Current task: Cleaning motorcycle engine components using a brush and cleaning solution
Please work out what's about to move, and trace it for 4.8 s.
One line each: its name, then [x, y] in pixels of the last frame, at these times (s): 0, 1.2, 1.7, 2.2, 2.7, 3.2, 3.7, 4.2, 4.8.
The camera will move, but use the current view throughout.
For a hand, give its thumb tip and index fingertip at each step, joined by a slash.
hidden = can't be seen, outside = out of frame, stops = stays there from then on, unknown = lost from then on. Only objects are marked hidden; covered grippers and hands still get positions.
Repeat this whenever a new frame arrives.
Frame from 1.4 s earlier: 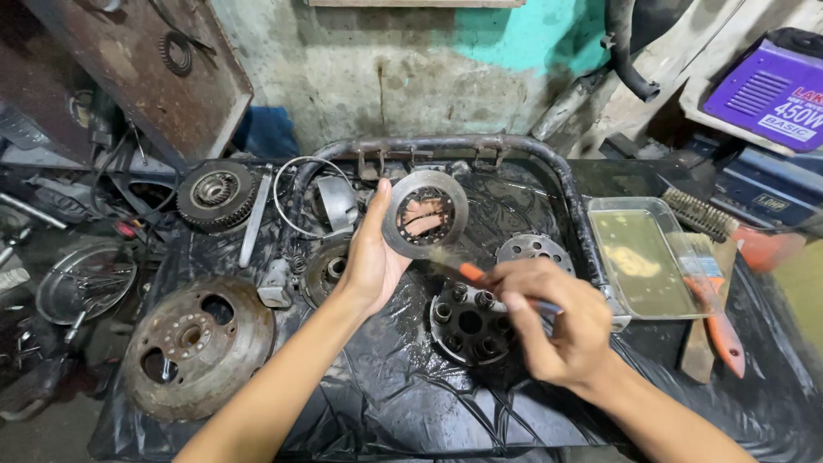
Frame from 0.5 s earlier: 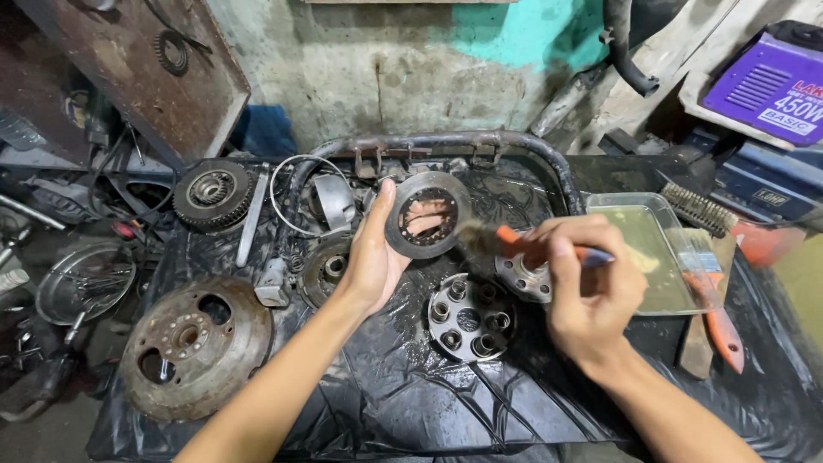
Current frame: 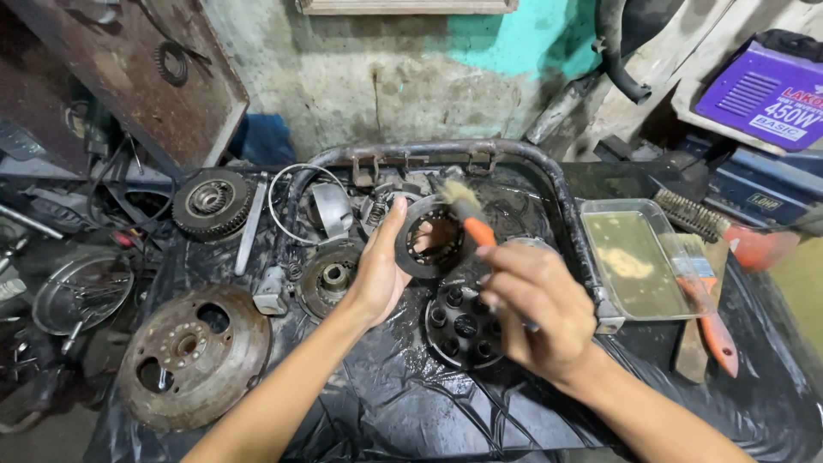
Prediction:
toothed steel clutch ring: [432, 238] [426, 226] [428, 227] [431, 232] [430, 228] [427, 228] [430, 227] [422, 223] [423, 228]
orange-handled paintbrush: [485, 239] [450, 282] [445, 281] [453, 263] [451, 271] [454, 288] [446, 281] [488, 268] [481, 246]
left hand: [399, 203]/[432, 220] [390, 196]/[396, 189] [400, 202]/[404, 191] [403, 203]/[410, 190] [400, 200]/[426, 206] [396, 196]/[430, 200] [398, 198]/[420, 194] [386, 193]/[422, 193] [387, 194]/[415, 189]
right hand: [490, 292]/[489, 280] [459, 336]/[454, 327] [465, 347]/[449, 334] [463, 324]/[454, 313] [469, 331]/[459, 321] [475, 344]/[461, 336] [474, 308]/[466, 301] [518, 271]/[519, 255] [477, 296]/[474, 286]

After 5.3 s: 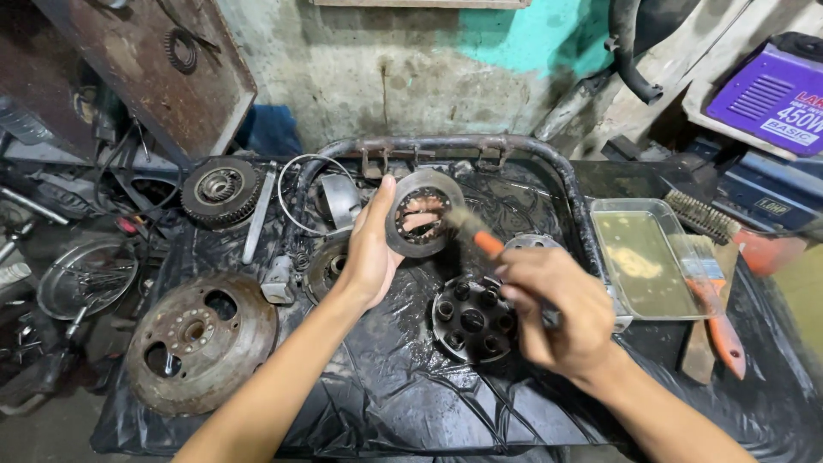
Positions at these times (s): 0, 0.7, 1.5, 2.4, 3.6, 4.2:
toothed steel clutch ring: [423, 215] [432, 221] [450, 237] [483, 298] [475, 313] [479, 320]
orange-handled paintbrush: [494, 248] [452, 285] [519, 234] [555, 220] stops
left hand: [391, 181]/[428, 185] [391, 194]/[394, 184] [418, 202]/[437, 196] [480, 244]/[481, 274] [462, 274]/[468, 272] [467, 304]/[466, 276]
right hand: [512, 287]/[504, 284] [475, 316]/[474, 305] [561, 262]/[570, 253] [584, 212]/[580, 211] stops

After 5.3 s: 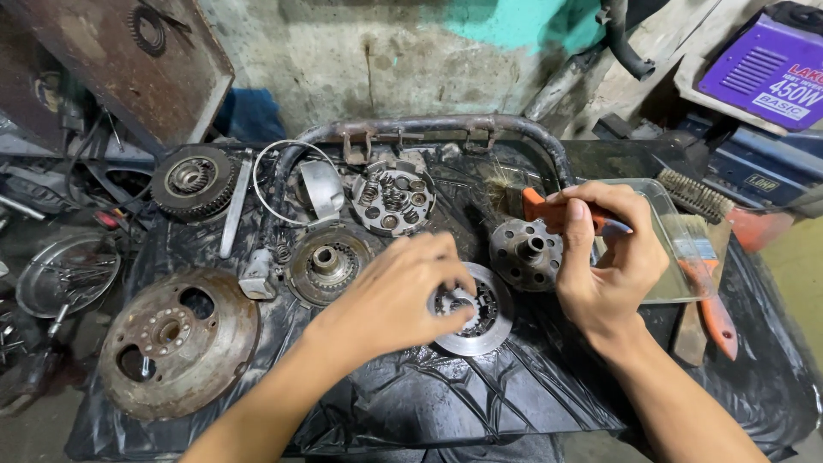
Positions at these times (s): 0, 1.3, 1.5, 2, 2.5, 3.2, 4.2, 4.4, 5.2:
toothed steel clutch ring: [469, 309] [478, 264] [475, 293] [465, 310] stops
orange-handled paintbrush: [544, 208] [566, 204] [562, 204] [544, 208] [603, 246] [582, 252] [641, 229] [640, 229] [645, 223]
perforated metal disc with center shaft: [527, 255] [527, 255] [527, 255] [527, 255] [527, 255] [527, 255] [526, 258] [529, 259] [571, 254]
left hand: [468, 313]/[465, 292] [443, 265]/[452, 257] [435, 282]/[444, 284] [435, 289]/[442, 274] [437, 276]/[445, 271] [452, 288]/[436, 271] [455, 260]/[440, 267] [456, 259]/[444, 265] [484, 257]/[491, 246]
right hand: [582, 197]/[577, 196] [605, 192]/[600, 190] [596, 193]/[591, 191] [564, 212]/[554, 203] [482, 271]/[486, 263] [470, 295]/[485, 270] [538, 262]/[550, 248] [537, 259]/[549, 252] [519, 231]/[529, 235]

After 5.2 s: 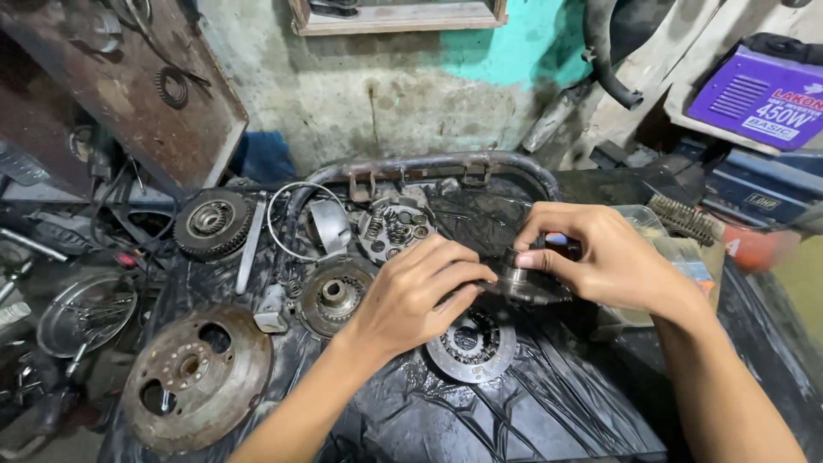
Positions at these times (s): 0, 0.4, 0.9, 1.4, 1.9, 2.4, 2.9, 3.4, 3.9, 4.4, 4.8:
orange-handled paintbrush: [630, 247] [657, 170] [651, 191] [635, 206] [649, 202] [643, 200] [667, 185] [569, 166] [518, 218] [526, 211] [534, 209]
perforated metal disc with center shaft: [525, 282] [488, 260] [449, 231] [440, 219] [441, 229] [439, 225] [442, 230] [452, 235] stops
left hand: [482, 284]/[488, 273] [456, 262]/[456, 256] [425, 233]/[427, 234] [415, 228]/[402, 222] [409, 221]/[424, 217] [415, 226]/[423, 223] [420, 227]/[428, 230] [426, 231]/[439, 226] [428, 230]/[430, 228] [431, 231]/[431, 223] [435, 232]/[432, 223]
right hand: [514, 258]/[524, 261] [642, 192]/[594, 155] [688, 143]/[693, 102] [648, 158]/[650, 141] [681, 155]/[684, 129] [668, 158]/[669, 140] [720, 141]/[728, 114] [649, 127]/[649, 127] [563, 186]/[564, 181] [583, 176]/[578, 170] [601, 167]/[597, 163]

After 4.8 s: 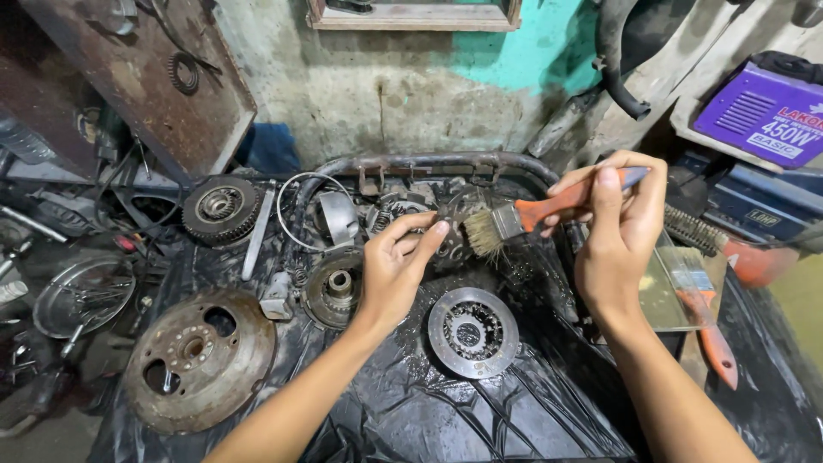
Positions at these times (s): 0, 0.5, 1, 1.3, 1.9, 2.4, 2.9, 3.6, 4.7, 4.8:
orange-handled paintbrush: [545, 208] [550, 210] [533, 214] [526, 211] [536, 196] [543, 199] [488, 218] [483, 230] [488, 234] [492, 242]
perforated metal disc with center shaft: [463, 226] [463, 225] [461, 224] [454, 220] [447, 217] [450, 218] [452, 220] [445, 210] [438, 206] [434, 209]
left hand: [444, 228]/[442, 219] [444, 227]/[441, 217] [441, 227]/[439, 217] [436, 222]/[434, 215] [424, 215]/[422, 216] [425, 214]/[424, 213] [424, 216]/[429, 216] [413, 210]/[418, 210] [406, 207]/[412, 208] [404, 206]/[410, 207]
right hand: [615, 170]/[610, 166] [616, 167]/[615, 162] [596, 174]/[592, 172] [596, 177]/[588, 171] [607, 183]/[610, 177] [607, 187]/[609, 181] [530, 250]/[531, 238] [532, 263]/[522, 260] [542, 253]/[530, 257] [532, 256]/[523, 263]

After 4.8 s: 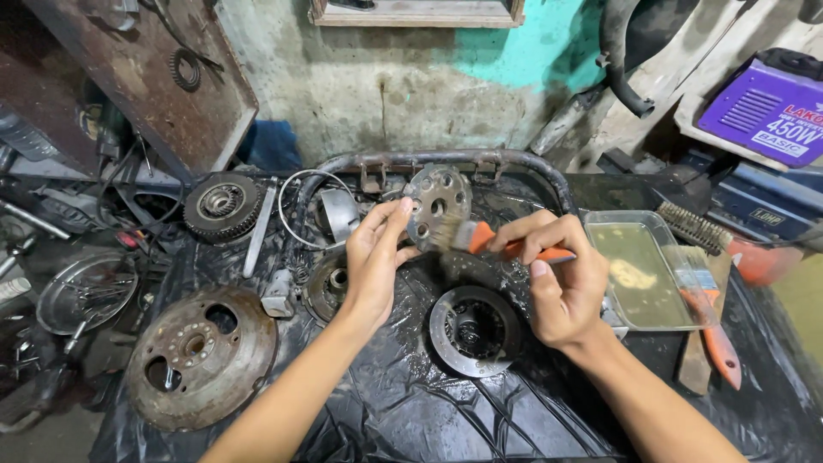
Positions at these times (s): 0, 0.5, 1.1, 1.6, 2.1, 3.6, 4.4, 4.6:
orange-handled paintbrush: [495, 240] [492, 247] [472, 248] [487, 238] [504, 214] [502, 234] [513, 200] [512, 229]
right hand: [535, 255]/[526, 262] [523, 265]/[515, 274] [490, 282]/[487, 287] [513, 259]/[504, 263] [537, 236]/[527, 240] [547, 234]/[538, 236] [564, 222]/[554, 219] [562, 228]/[554, 229]

